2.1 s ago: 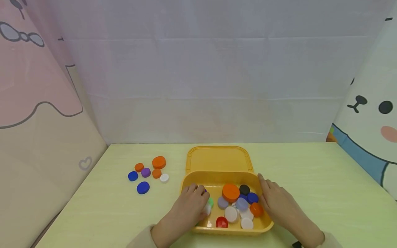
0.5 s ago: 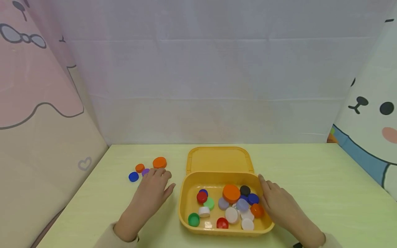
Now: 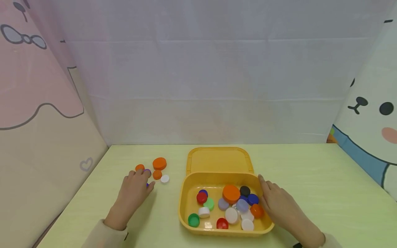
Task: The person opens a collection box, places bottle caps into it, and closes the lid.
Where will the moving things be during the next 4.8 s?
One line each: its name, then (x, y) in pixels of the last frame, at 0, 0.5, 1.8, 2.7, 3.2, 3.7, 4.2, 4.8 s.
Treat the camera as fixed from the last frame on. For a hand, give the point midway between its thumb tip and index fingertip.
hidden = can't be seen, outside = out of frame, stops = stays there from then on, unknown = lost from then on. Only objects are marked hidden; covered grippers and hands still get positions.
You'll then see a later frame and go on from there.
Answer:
large dark blue bottle cap: (147, 186) (145, 187) (145, 187) (175, 178) (196, 187) (208, 194) stops
left hand: (150, 182) (145, 186) (144, 190) (174, 181) (196, 189) (206, 196) stops

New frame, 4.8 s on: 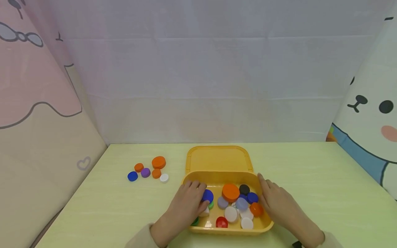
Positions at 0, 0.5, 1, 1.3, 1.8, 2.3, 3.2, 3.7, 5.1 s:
white bottle cap: (164, 178) (164, 178) (164, 178) (164, 178) (165, 177) (165, 177) (166, 178) (168, 174) (200, 185)
left hand: (206, 196) (197, 186) (178, 176) (167, 175) (163, 178) (163, 178) (163, 179) (165, 175) (198, 187)

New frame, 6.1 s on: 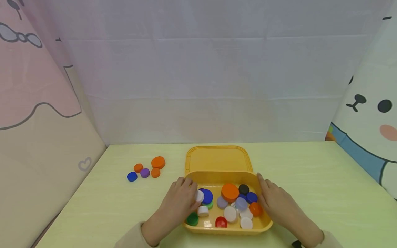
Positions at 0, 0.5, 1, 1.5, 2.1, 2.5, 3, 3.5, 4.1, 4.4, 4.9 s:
white bottle cap: (200, 196) (196, 201) (193, 206) stops
orange bottle cap: (156, 173) (156, 173) (156, 173) (156, 173) (156, 172) (156, 172) (156, 172) (157, 172) (161, 170) (172, 168) (193, 179)
left hand: (196, 197) (196, 200) (194, 189) (178, 176) (159, 173) (153, 173) (153, 174) (154, 174) (159, 174) (170, 171) (190, 182)

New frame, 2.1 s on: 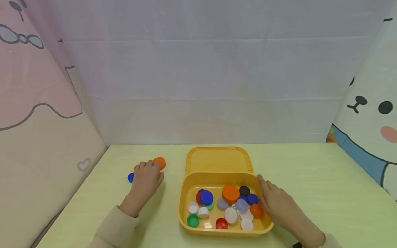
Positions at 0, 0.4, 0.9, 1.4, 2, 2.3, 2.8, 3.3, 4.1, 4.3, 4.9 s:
orange bottle cap: (157, 173) (157, 173) (157, 172) (157, 173) (162, 171) (173, 169) (193, 180) (210, 202) (215, 214) (219, 215) (219, 215)
left hand: (159, 173) (153, 173) (153, 175) (154, 175) (159, 175) (171, 172) (191, 183) (208, 202) (213, 214) (212, 213) (210, 201)

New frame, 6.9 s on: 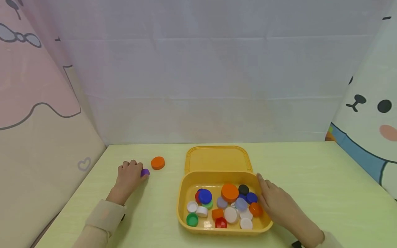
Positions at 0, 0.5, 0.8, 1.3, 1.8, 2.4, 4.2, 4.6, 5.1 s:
purple bottle cap: (145, 173) (146, 171) (151, 168) (170, 166) (195, 184) (210, 206) stops
left hand: (143, 173) (144, 172) (150, 170) (169, 168) (193, 187) (209, 207) (163, 173) (147, 171) (132, 177)

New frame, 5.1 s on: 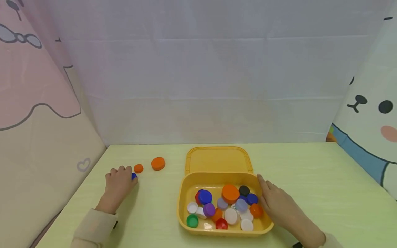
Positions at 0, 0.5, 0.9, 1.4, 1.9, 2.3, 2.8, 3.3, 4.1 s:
small blue bottle cap: (133, 176) (132, 177) (133, 177) (140, 174) (159, 174) (176, 181) (193, 196) (194, 202) (194, 204)
left hand: (132, 177) (129, 180) (131, 179) (138, 176) (158, 177) (175, 185) (192, 199) (192, 205) (194, 205)

